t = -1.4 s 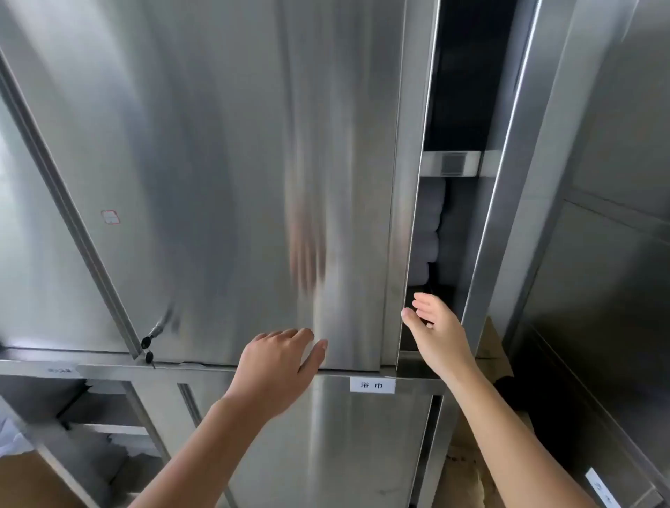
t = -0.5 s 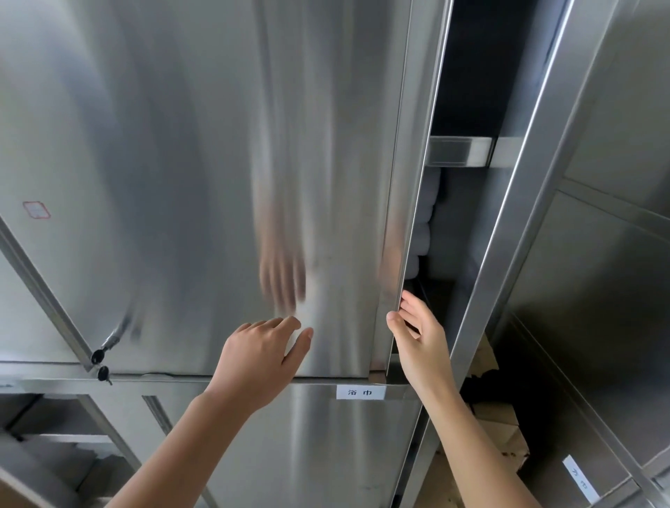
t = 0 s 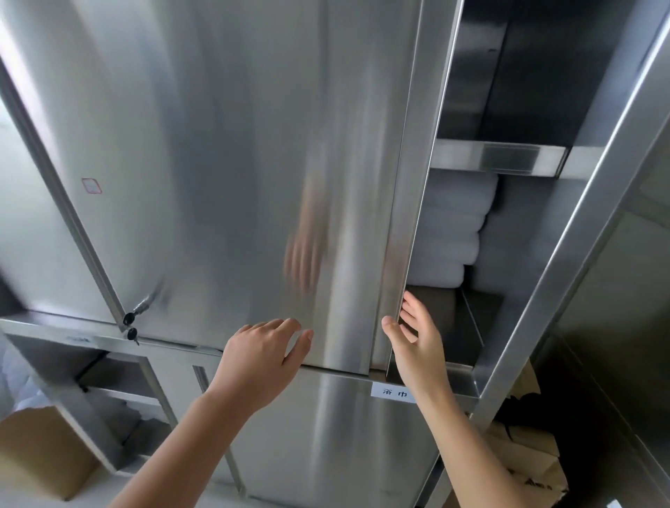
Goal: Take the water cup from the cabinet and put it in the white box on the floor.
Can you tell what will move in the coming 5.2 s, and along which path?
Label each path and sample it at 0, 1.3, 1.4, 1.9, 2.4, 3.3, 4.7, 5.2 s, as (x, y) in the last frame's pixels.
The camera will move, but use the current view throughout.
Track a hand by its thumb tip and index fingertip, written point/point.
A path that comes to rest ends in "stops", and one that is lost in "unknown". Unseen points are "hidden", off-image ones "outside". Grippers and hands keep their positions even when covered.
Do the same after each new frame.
stainless steel sliding cabinet door: (236, 126) (101, 118) stops
clear water bottle with cream lid: hidden (353, 270) (353, 270) (353, 270) (353, 270) (353, 270) (414, 291) (470, 314)
left hand: (307, 330)/(299, 335) (220, 312)/(217, 322) (246, 308)/(244, 318) (308, 312)/(304, 315) (325, 308)/(315, 313) (317, 292)/(315, 298) (350, 305)/(338, 301) (397, 313)/(378, 307)
right hand: (388, 317)/(403, 291) (296, 308)/(307, 287) (323, 313)/(332, 292) (377, 320)/(387, 296) (380, 318)/(389, 293) (356, 300)/(377, 287) (390, 321)/(409, 288) (440, 346)/(457, 306)

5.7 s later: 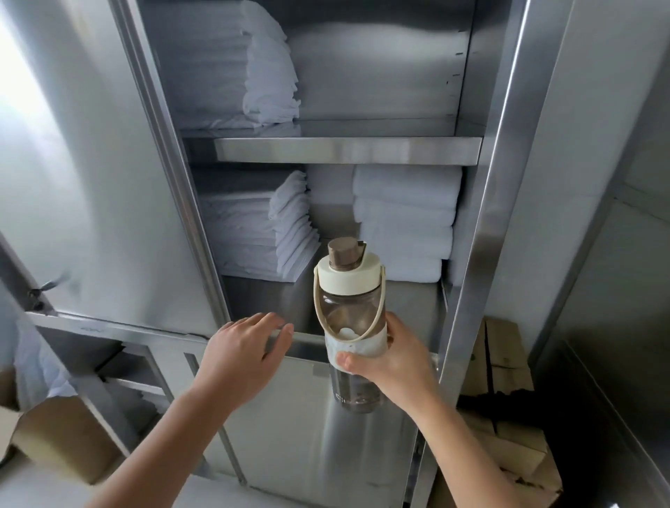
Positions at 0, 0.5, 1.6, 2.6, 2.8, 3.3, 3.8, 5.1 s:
clear water bottle with cream lid: (352, 325) (170, 367) outside outside outside outside outside outside
left hand: (288, 326)/(285, 331) (91, 399)/(102, 414) outside outside outside outside outside outside
right hand: (336, 357)/(360, 324) (153, 407)/(187, 362) outside outside outside outside outside outside

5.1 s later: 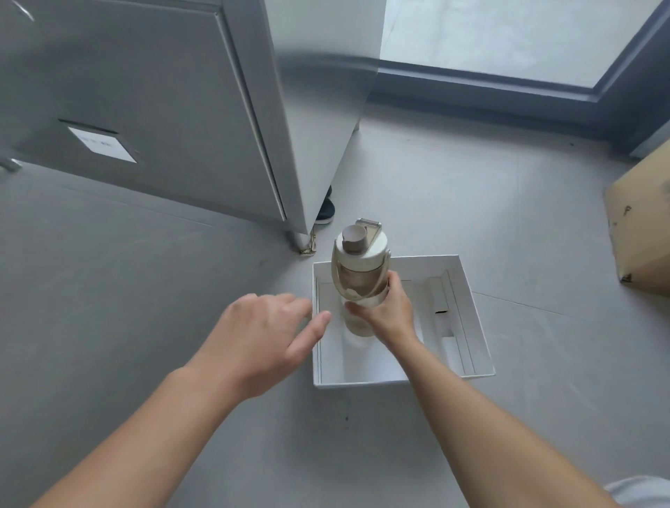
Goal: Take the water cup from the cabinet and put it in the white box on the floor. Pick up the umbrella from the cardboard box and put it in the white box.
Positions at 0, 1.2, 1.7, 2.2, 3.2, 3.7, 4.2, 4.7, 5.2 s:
clear water bottle with cream lid: (360, 279) (370, 295) (365, 276) (363, 278) (363, 278) (363, 278) (363, 278) hidden hidden
left hand: (324, 315)/(304, 322) (341, 296)/(319, 317) (324, 306)/(299, 326) (359, 254)/(335, 269) (435, 206)/(410, 228) outside/(480, 101) unknown
right hand: (344, 306)/(372, 282) (358, 308)/(380, 266) (353, 287)/(382, 251) (418, 258)/(429, 224) (497, 220)/(507, 189) outside unknown

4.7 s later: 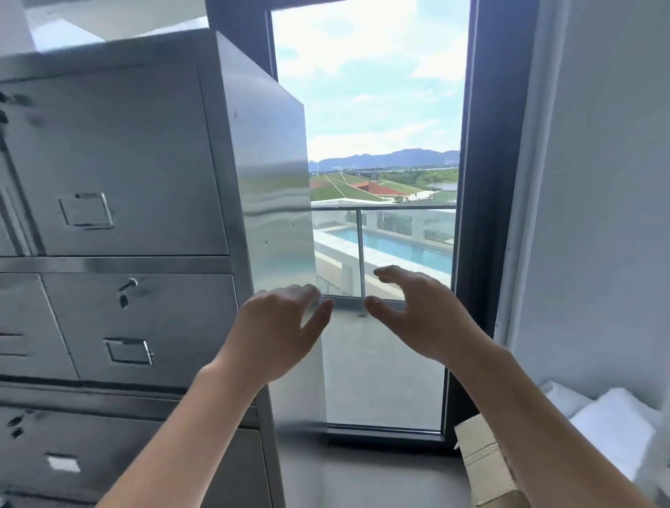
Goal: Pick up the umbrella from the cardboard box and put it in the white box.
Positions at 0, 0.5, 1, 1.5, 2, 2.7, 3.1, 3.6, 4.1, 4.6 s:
left hand: (329, 302)/(319, 303) (348, 302)/(338, 298) (541, 308)/(523, 308) outside outside outside unknown
right hand: (368, 297)/(375, 267) (395, 297)/(404, 267) (612, 325)/(640, 294) outside outside unknown

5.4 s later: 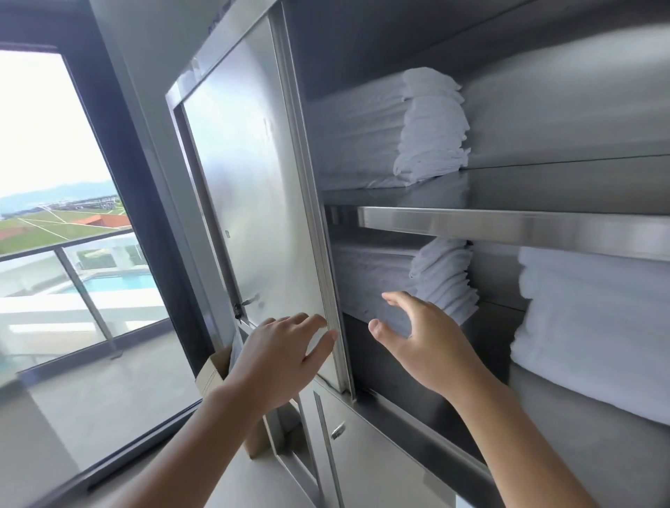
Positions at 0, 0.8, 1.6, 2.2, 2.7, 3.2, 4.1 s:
stainless steel sliding cabinet door: (267, 215) (267, 215) (267, 215) (266, 199) (293, 217) (337, 229) (382, 236)
left hand: (335, 330)/(330, 324) (287, 306)/(293, 312) (318, 311)/(325, 306) (323, 318)/(331, 296) (337, 327)/(351, 308) (393, 361)/(409, 332) (518, 407)/(516, 384)
right hand: (373, 318)/(382, 288) (318, 309)/(341, 291) (347, 339)/(372, 315) (363, 377)/(394, 356) (368, 377)/(400, 361) (431, 418)/(478, 404) outside

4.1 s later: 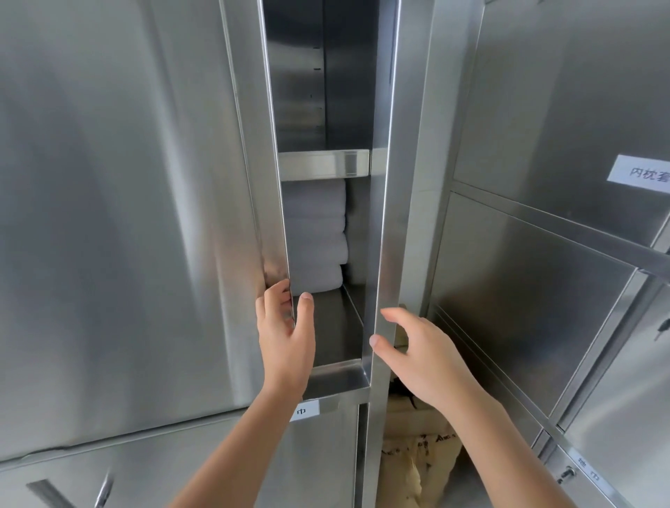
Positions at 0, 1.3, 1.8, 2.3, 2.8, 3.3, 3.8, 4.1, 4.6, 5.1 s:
stainless steel sliding cabinet door: (115, 194) (363, 344) stops
left hand: (303, 295)/(295, 283) (512, 350)/(510, 325) outside outside outside outside outside outside (592, 348)/(578, 332) (504, 315)/(493, 308)
right hand: (372, 335)/(380, 306) (565, 367)/(582, 342) outside unknown

